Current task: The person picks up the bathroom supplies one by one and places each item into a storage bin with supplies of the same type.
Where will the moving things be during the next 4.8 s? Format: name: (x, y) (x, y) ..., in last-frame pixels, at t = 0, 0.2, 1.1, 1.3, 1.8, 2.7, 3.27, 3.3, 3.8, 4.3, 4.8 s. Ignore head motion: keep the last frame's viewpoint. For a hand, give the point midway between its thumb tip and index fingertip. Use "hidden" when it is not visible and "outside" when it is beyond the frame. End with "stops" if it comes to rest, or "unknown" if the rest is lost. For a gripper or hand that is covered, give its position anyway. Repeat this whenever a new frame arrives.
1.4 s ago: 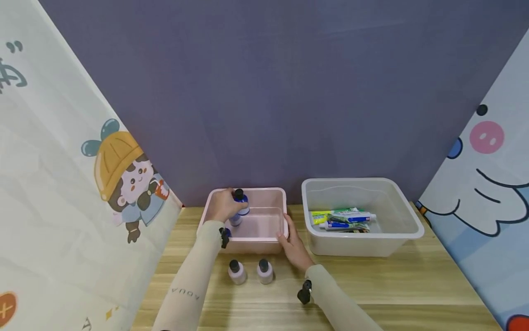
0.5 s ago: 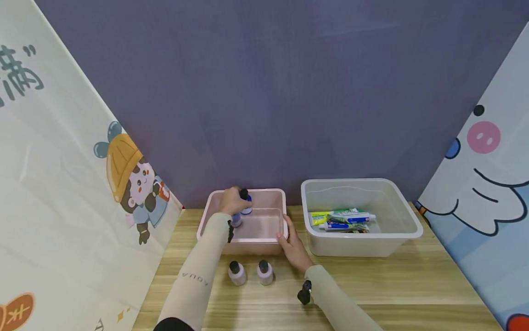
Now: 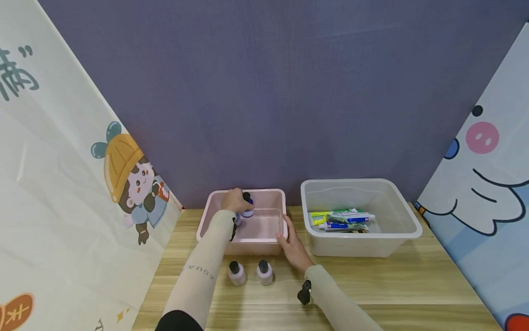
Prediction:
dark blue bottle with black cap: (248, 205) (248, 206) (264, 227) stops
left hand: (249, 206) (249, 207) (246, 208) (246, 207) (246, 200) (228, 232) (237, 260) (238, 261) (242, 267) (240, 271) (241, 274)

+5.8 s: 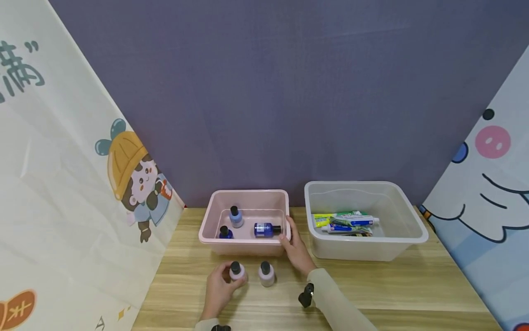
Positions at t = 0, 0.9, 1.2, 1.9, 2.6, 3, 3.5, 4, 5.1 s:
pale pink bottle with black cap: (237, 271) (232, 267) (231, 265) (231, 262) (228, 258) (227, 255) (226, 251) (225, 246) (223, 234)
left hand: (241, 275) (237, 269) (236, 268) (234, 265) (231, 260) (230, 257) (230, 252) (229, 247) (227, 235)

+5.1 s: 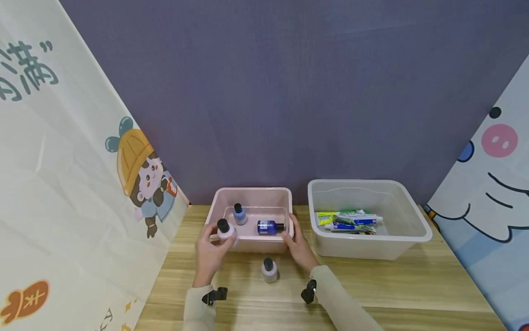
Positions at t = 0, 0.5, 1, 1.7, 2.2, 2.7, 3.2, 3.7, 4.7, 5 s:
pale pink bottle with black cap: (226, 231) (227, 224) (232, 216) (239, 207) (241, 203) (240, 199) (242, 196) (243, 196) (248, 199) (249, 199)
left hand: (230, 232) (231, 225) (236, 216) (242, 207) (244, 204) (245, 201) (246, 198) (246, 197) (252, 199) (253, 200)

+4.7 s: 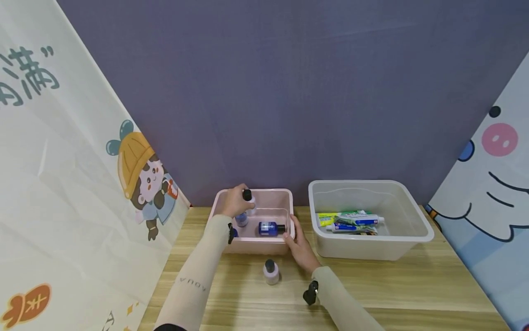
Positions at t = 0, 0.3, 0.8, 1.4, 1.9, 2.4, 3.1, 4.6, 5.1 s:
pale pink bottle with black cap: (249, 200) (250, 201) (251, 203) (252, 204) (253, 205) (262, 222) stops
left hand: (253, 201) (254, 201) (254, 203) (255, 205) (254, 206) (253, 203) (254, 210) (277, 267) (278, 272)

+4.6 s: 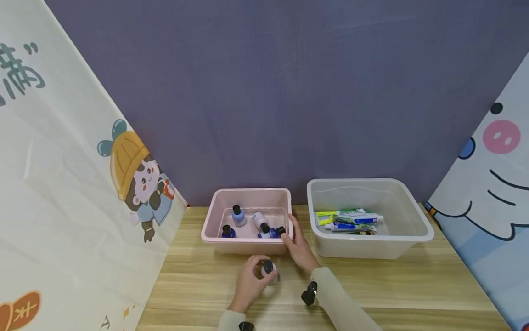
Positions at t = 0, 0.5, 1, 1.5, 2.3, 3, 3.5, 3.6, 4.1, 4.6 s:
pale pink bottle with black cap: (269, 272) (269, 270) (269, 270) (269, 270) (267, 268) (261, 264) (258, 263) (258, 262) stops
left hand: (275, 268) (277, 273) (275, 274) (276, 274) (274, 271) (267, 266) (265, 265) (264, 265) (264, 262) (262, 260)

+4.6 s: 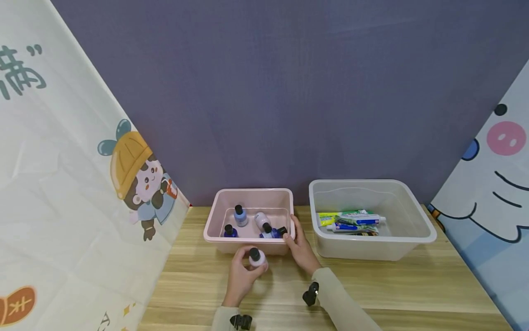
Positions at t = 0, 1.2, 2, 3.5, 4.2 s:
pale pink bottle with black cap: (257, 258) (252, 252) (251, 249) (242, 232) (240, 220)
left hand: (264, 259) (259, 254) (257, 250) (248, 233) (246, 221)

